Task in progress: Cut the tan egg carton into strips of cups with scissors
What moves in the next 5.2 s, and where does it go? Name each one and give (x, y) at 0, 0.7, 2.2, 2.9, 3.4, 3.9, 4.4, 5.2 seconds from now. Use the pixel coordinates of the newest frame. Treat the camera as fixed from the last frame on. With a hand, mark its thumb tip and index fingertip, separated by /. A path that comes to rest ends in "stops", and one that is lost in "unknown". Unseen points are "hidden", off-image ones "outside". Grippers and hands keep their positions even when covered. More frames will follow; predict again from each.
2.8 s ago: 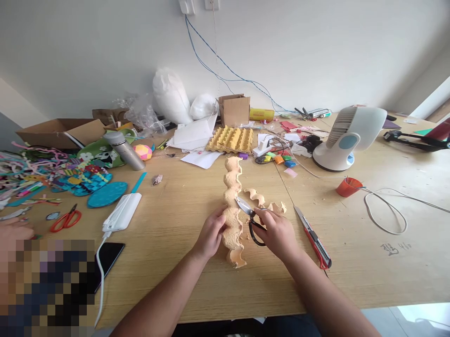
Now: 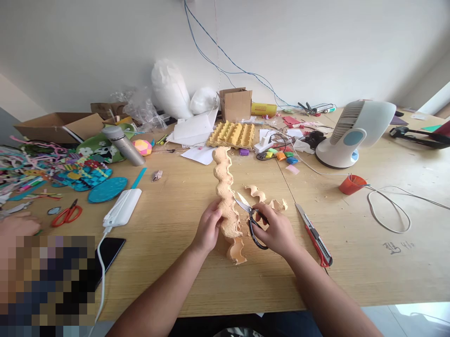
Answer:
left hand: (221, 206)/(229, 199) (221, 206)/(230, 199) (240, 220)/(236, 211) stops

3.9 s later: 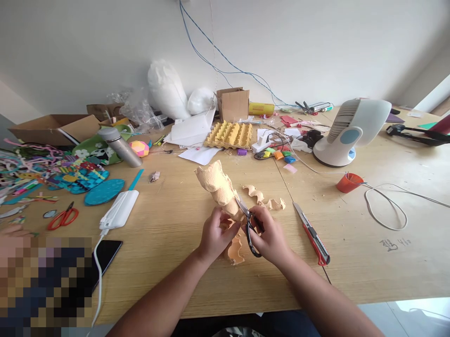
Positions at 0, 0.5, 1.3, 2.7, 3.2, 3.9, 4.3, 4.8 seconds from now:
tan egg carton strip: (222, 193) (222, 193) (224, 191) (233, 193) (225, 194) (223, 202) stops
left hand: (239, 222)/(231, 212) (238, 221)/(231, 211) (238, 221)/(232, 210) (235, 220)/(230, 204) (228, 213)/(228, 204) (221, 208)/(228, 200) (225, 212)/(230, 203) (224, 211)/(231, 203)
right hand: (245, 226)/(248, 216) (243, 226)/(246, 217) (244, 226)/(247, 218) (241, 222)/(250, 216) (237, 230)/(245, 221) (241, 226)/(246, 218) (238, 228)/(244, 221) (240, 225)/(247, 218)

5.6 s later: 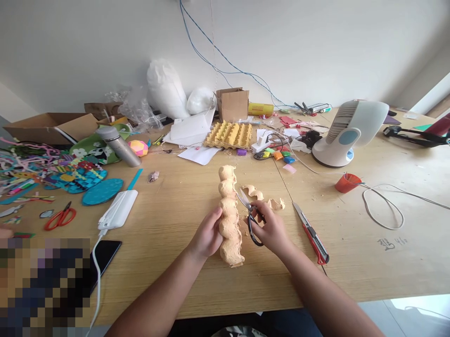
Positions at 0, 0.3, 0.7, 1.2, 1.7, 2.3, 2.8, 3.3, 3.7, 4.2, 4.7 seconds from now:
tan egg carton strip: (229, 215) (233, 219) (236, 222) (235, 222) (232, 220) (232, 221) (233, 222) (230, 216) (232, 217) (232, 214) (235, 213)
left hand: (222, 206)/(235, 206) (226, 210)/(239, 212) (229, 213)/(240, 214) (229, 215)/(240, 217) (226, 212)/(239, 212) (225, 211)/(239, 212) (226, 214)/(239, 215) (223, 209)/(234, 209) (225, 209)/(234, 202) (229, 213)/(234, 198) (233, 217)/(235, 201)

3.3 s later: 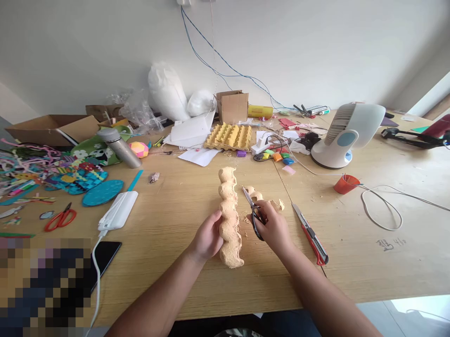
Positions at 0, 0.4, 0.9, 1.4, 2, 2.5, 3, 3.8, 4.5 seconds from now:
black-handled scissors: (253, 207) (252, 204) (248, 212) (248, 215) (248, 216) (254, 215) stops
left hand: (222, 210)/(233, 210) (225, 210)/(233, 202) (228, 214)/(233, 199) (233, 218)/(235, 202) (234, 217)/(235, 200) (233, 217)/(236, 202) (233, 219)/(233, 201) (237, 221)/(233, 201) (240, 219)/(235, 202)
right hand: (249, 216)/(252, 206) (252, 215)/(250, 201) (248, 223)/(246, 211) (245, 225)/(245, 214) (244, 225)/(245, 215) (249, 218)/(249, 209) (250, 217)/(250, 213) (247, 220)/(251, 216) (248, 215)/(252, 218)

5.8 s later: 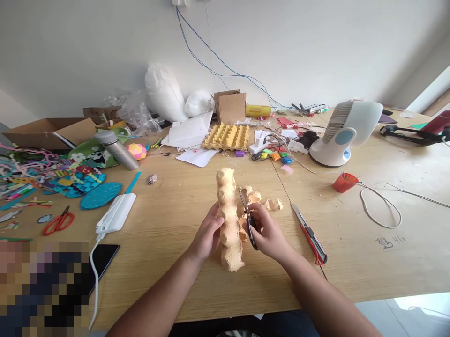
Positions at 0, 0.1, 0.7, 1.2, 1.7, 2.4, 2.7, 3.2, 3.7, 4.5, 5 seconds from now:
tan egg carton strip: (229, 218) (229, 220) (228, 221) (240, 230) (237, 229) (235, 228) (238, 233) (238, 234) (230, 219) (224, 219) (225, 220)
black-handled scissors: (247, 213) (248, 214) (250, 207) (262, 210) (261, 210) (261, 211) (263, 211) (264, 210) (258, 208) (244, 218) (241, 218)
left hand: (224, 215)/(230, 201) (223, 214)/(232, 202) (221, 213)/(232, 202) (240, 229)/(244, 212) (235, 224)/(242, 209) (231, 220)/(240, 207) (235, 222)/(245, 213) (235, 222)/(245, 214) (225, 214)/(231, 203) (218, 207)/(229, 206) (220, 208)/(232, 203)
right hand: (243, 224)/(245, 215) (244, 224)/(245, 215) (249, 219)/(249, 206) (248, 215)/(258, 202) (250, 213)/(257, 202) (251, 212)/(258, 205) (251, 213)/(260, 203) (252, 212)/(260, 203) (252, 214)/(256, 204) (243, 231)/(242, 216) (243, 228)/(239, 215)

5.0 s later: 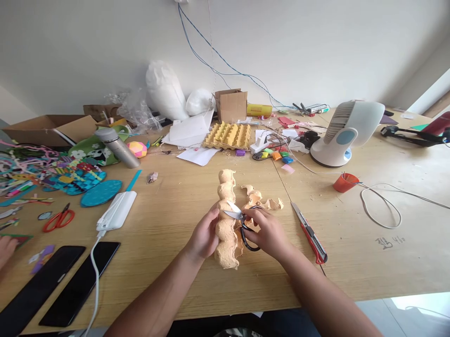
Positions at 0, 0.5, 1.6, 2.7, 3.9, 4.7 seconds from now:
tan egg carton strip: (226, 219) (226, 218) (224, 205) (230, 214) (230, 208) (230, 210)
black-handled scissors: (242, 217) (242, 217) (248, 219) (250, 214) (249, 217) (251, 214)
left hand: (221, 206)/(233, 202) (221, 206)/(229, 206) (224, 215)/(223, 195) (226, 220)/(229, 201) (235, 223)/(232, 200) (228, 214)/(229, 200)

